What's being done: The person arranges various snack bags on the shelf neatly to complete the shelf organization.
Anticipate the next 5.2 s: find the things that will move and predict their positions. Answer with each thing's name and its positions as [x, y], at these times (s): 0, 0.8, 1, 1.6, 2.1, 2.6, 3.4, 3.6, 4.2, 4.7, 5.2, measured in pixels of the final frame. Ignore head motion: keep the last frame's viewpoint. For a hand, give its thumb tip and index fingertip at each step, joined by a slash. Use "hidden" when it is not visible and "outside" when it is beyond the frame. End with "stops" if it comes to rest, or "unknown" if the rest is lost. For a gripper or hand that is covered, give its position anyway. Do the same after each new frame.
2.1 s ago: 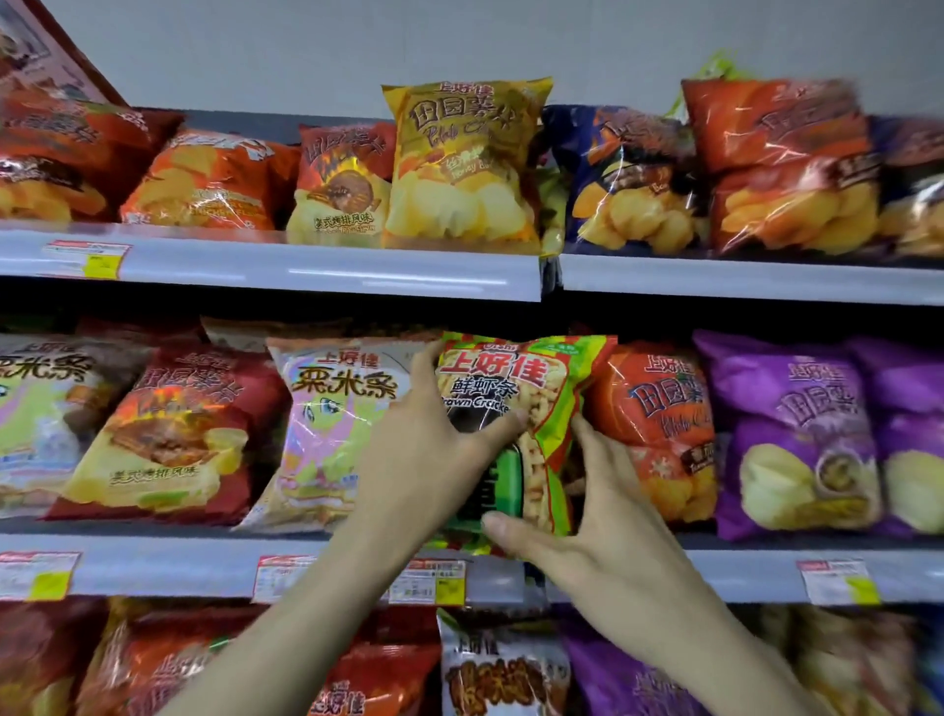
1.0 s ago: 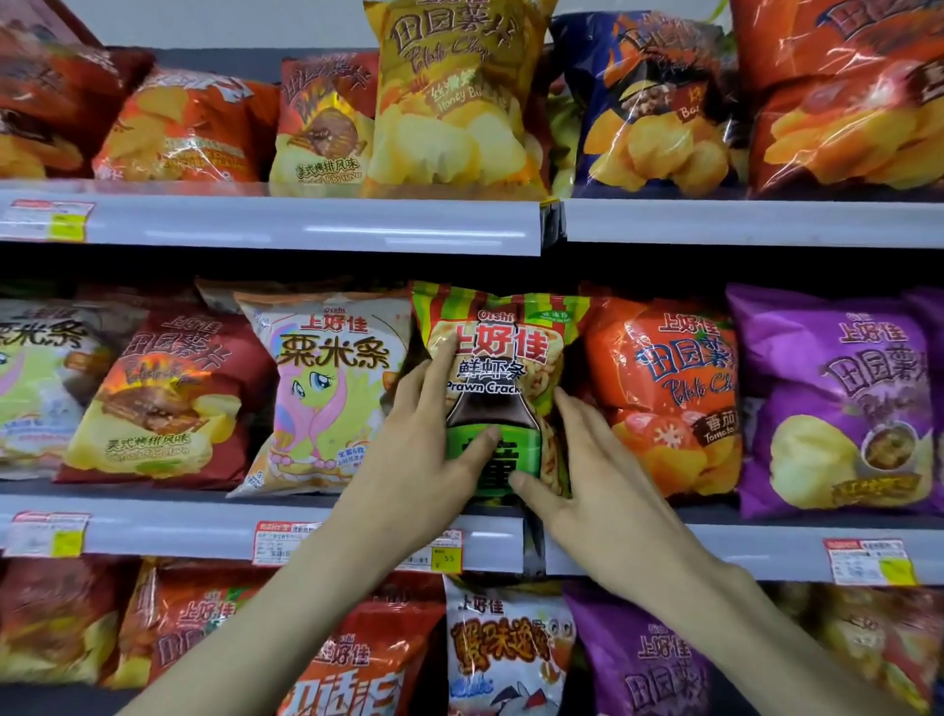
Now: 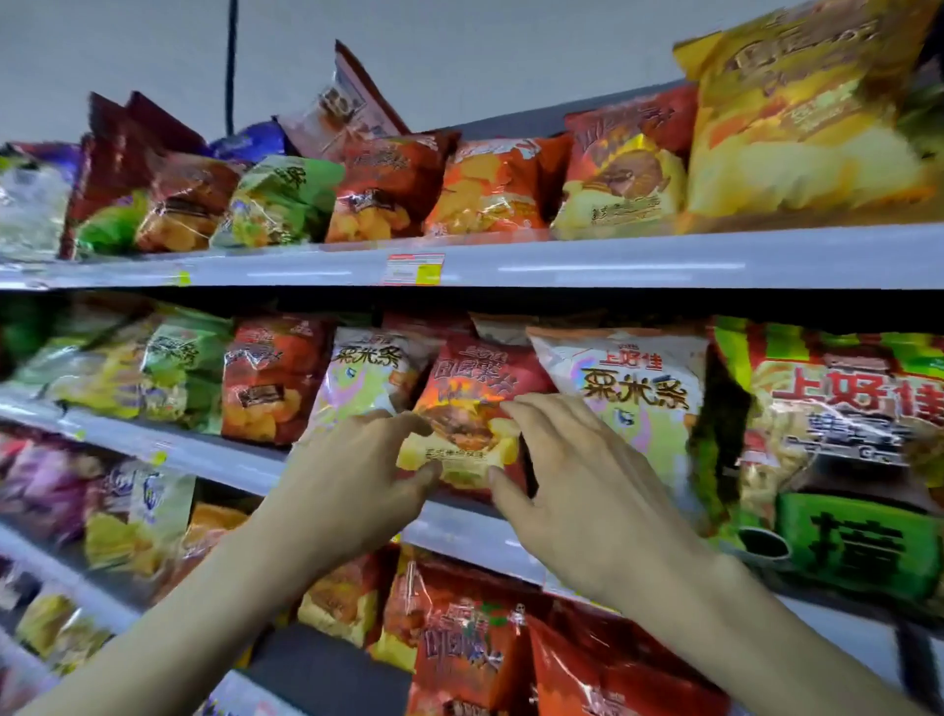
white pony corn stick bag: [361, 387] [364, 399] [364, 396] [339, 377] [256, 393] [282, 416] [482, 398] [486, 407] [480, 400] stops
dark red rib-flavor chip bag: [472, 410] [455, 411] [468, 411] [478, 408] [408, 399] [387, 397] stops
left hand: [450, 453]/[434, 418] [364, 401]/[351, 378] [366, 399]/[347, 373] [330, 385]/[308, 336] [222, 394]/[231, 369] [234, 424]/[233, 374] [463, 423]/[449, 375] [468, 426]/[460, 385] [436, 439]/[434, 397] [296, 457]/[321, 433] [114, 442]/[136, 424]
right hand: [491, 461]/[505, 400] [414, 423]/[502, 364] [426, 436]/[516, 364] [454, 441]/[519, 351] [377, 434]/[437, 349] [349, 406]/[395, 383] [474, 460]/[515, 391] [476, 475]/[518, 405] [455, 475]/[504, 406] [288, 451]/[335, 423] [149, 429]/[197, 418]

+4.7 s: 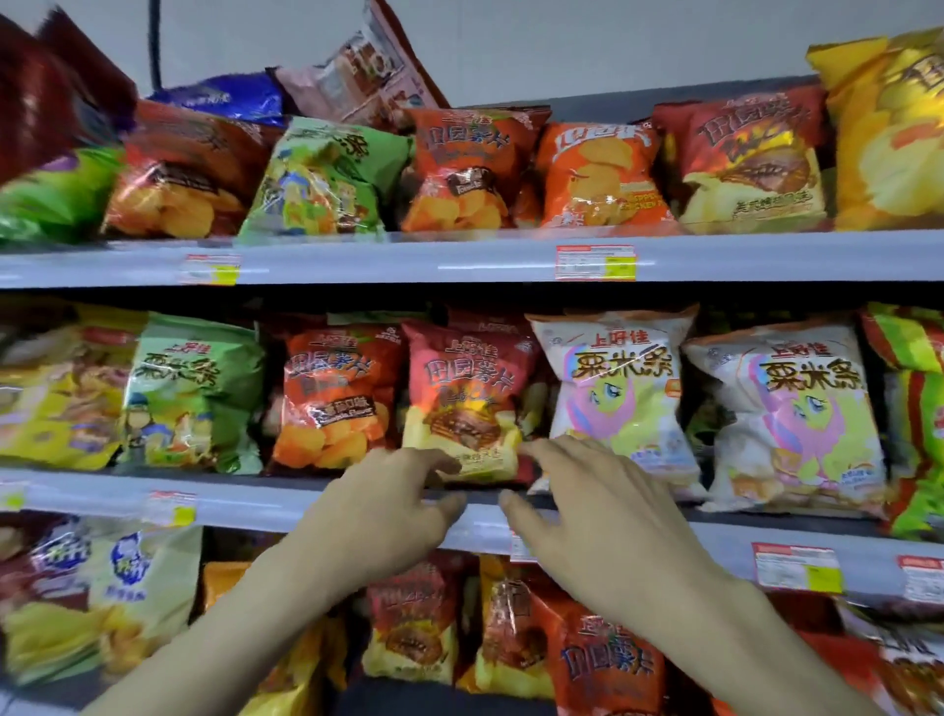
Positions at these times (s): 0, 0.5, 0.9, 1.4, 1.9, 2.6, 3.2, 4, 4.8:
light green corn stick bag: [192, 396] [192, 396] [192, 396] [188, 395] [149, 378] outside [164, 383] [299, 390] [266, 389]
red-orange tomato chip bag: [336, 396] [336, 396] [336, 396] [316, 391] [290, 392] [158, 386] [106, 387] stops
left hand: [467, 490]/[456, 455] [160, 509]/[168, 477] [111, 454]/[98, 420] [172, 389]/[161, 377] [135, 381]/[149, 371] outside/[1, 386] [176, 401]/[181, 362] [301, 398]/[288, 352] [268, 458]/[269, 391]
right hand: [503, 485]/[516, 443] [231, 483]/[278, 458] [263, 410]/[318, 354] [289, 421]/[360, 341] [260, 435]/[358, 345] [133, 429]/[232, 345] [100, 448]/[193, 358] [286, 428]/[352, 384] [268, 486]/[324, 421]

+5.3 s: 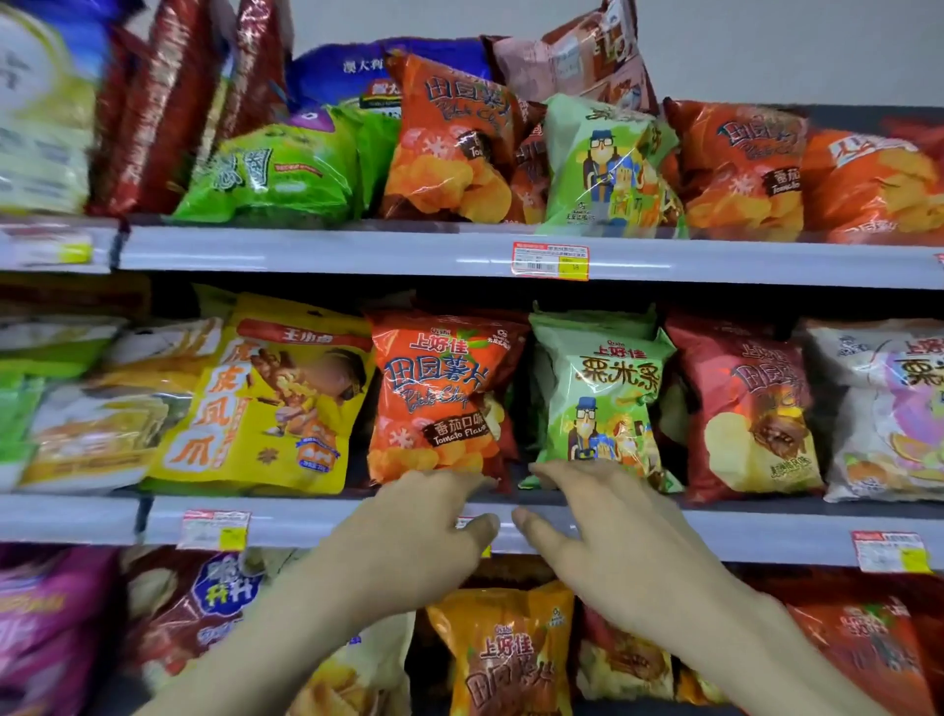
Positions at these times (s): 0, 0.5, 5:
green and white chicken feet snack pack: [37, 376] [37, 376] outside
left hand: [495, 507]/[495, 471] [282, 533]/[272, 483] outside
right hand: [517, 503]/[529, 445] [325, 510]/[341, 453] outside

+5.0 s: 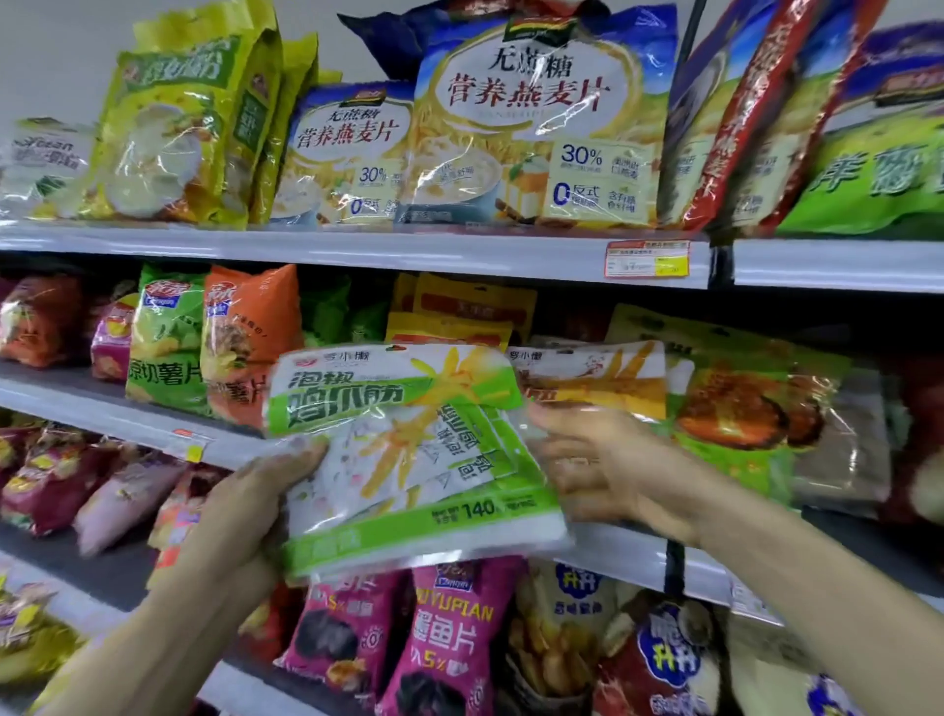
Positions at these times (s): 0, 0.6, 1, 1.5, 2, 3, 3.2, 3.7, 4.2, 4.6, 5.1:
green and white chicken feet snack pack: [410, 455] [721, 408] [759, 431] [772, 439] [825, 451] [719, 440] hidden hidden hidden hidden hidden
green Qinqin cucumber chip bag: [168, 340] [168, 340] [168, 340] [168, 340] [168, 340] [168, 340] [168, 340] [168, 340] [174, 339] [198, 344] [128, 350]
orange Qinqin chip bag: [251, 344] [251, 344] [251, 344] [251, 344] [251, 344] [251, 344] [251, 344] [251, 344] [259, 351] [257, 352] [213, 339]
left hand: [325, 431]/[332, 435] [630, 431]/[619, 391] [686, 441]/[654, 400] [705, 523]/[673, 402] [770, 523]/[694, 430] [281, 539]/[270, 509] [152, 552]/[146, 534] [89, 474]/[83, 454] [184, 358]/[115, 320] [195, 346]/[169, 320] [110, 347]/[102, 315]
right hand: [519, 426]/[521, 432] [806, 486]/[851, 435] [867, 518]/[878, 473] [835, 526]/[871, 500] [858, 546]/[865, 492] [346, 514]/[368, 482] [232, 501]/[265, 476] [219, 404]/[239, 370] [207, 372]/[314, 316] [205, 368]/[295, 322] [181, 366]/[219, 338]

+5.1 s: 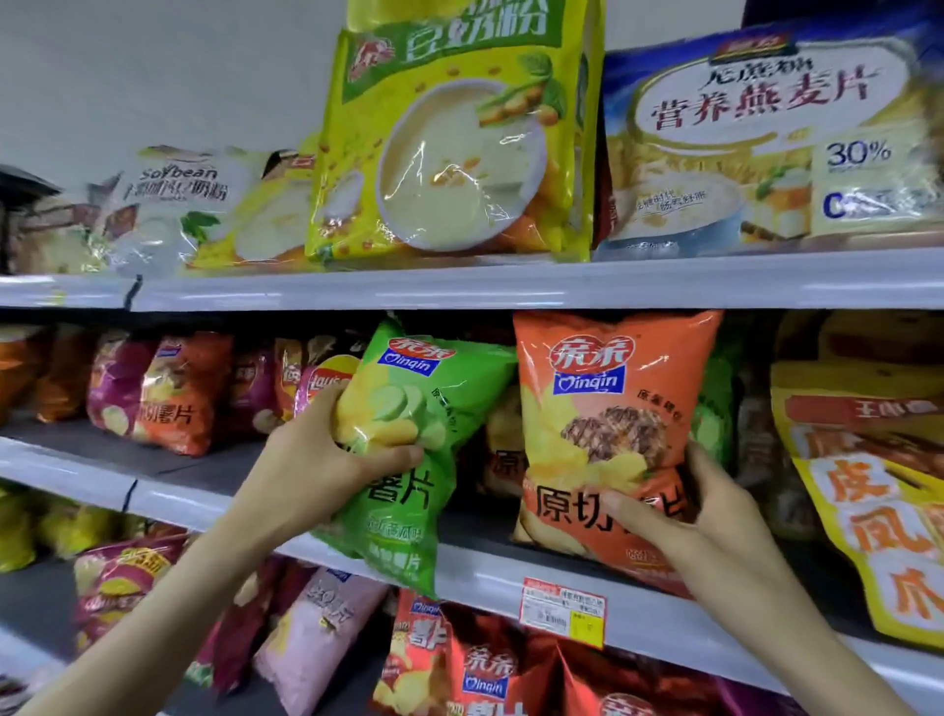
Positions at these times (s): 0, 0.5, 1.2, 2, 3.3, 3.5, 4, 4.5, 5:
green Qinqin cucumber chip bag: [406, 450] [280, 504] [553, 507] [685, 447] [747, 448] stops
orange Qinqin chip bag: [609, 440] [506, 434] stops
magenta Lay's chip bag: [327, 376] [327, 376] [327, 376] [327, 376] [327, 376] [327, 376] [327, 376] [318, 402] [293, 408]
left hand: [426, 460]/[378, 404] [281, 532]/[248, 450] [589, 559]/[487, 426] [717, 480]/[642, 377] [407, 504]/[418, 469] [304, 470]/[313, 457] [228, 438]/[242, 425] [305, 424]/[317, 415] [195, 384]/[149, 355]
right hand: [601, 498]/[626, 438] [489, 455]/[514, 440] [572, 617]/[598, 465] [726, 535]/[736, 444] [444, 527]/[473, 512] [326, 479]/[352, 468] [280, 451]/[327, 395] [297, 459]/[361, 404] [299, 433]/[311, 440]

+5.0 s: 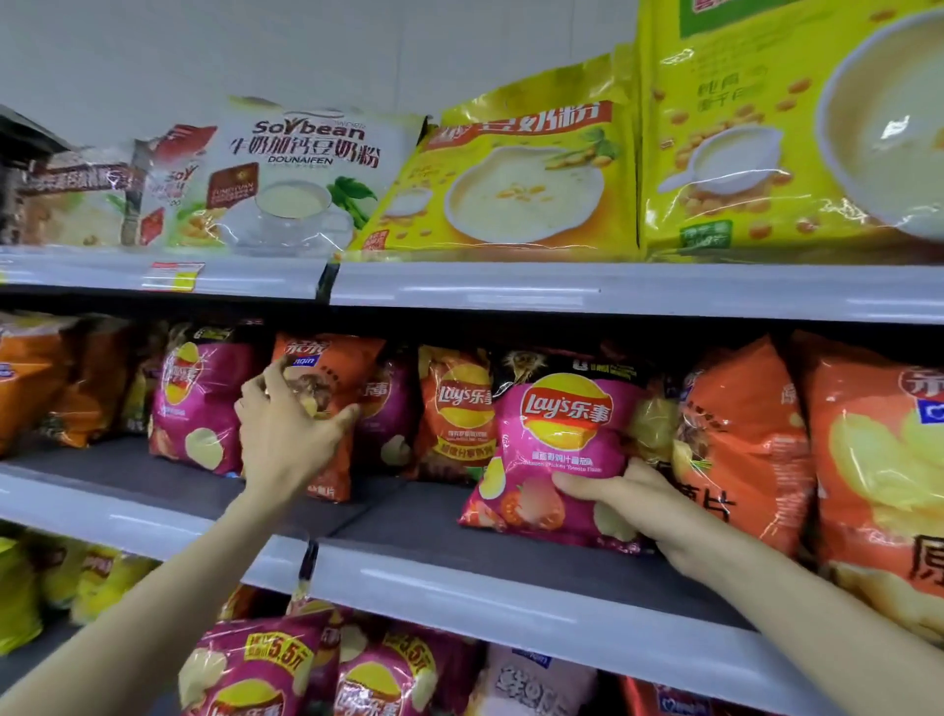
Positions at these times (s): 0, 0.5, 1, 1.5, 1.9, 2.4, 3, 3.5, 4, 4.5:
magenta Lay's chip bag: [558, 447] [520, 442] [405, 431] [312, 411] stops
orange Qinqin chip bag: [322, 413] [316, 399] [208, 425] [65, 450] [176, 441] [435, 439] [585, 440] [607, 443] stops
left hand: [360, 406]/[289, 364] [339, 411]/[268, 389] [221, 438]/[190, 413] [93, 469]/[54, 432] [176, 457]/[136, 412] [467, 425]/[392, 406] [615, 434]/[539, 430] [581, 513]/[579, 488] [580, 526]/[578, 495] [573, 504]/[556, 481]
right hand: [554, 480]/[568, 490] [512, 493]/[526, 462] [386, 467]/[411, 442] [279, 438]/[322, 445] [307, 432]/[373, 424] [430, 467]/[448, 433] [623, 506]/[637, 444] [617, 570]/[654, 586] [623, 542]/[650, 510] [670, 552]/[679, 541]

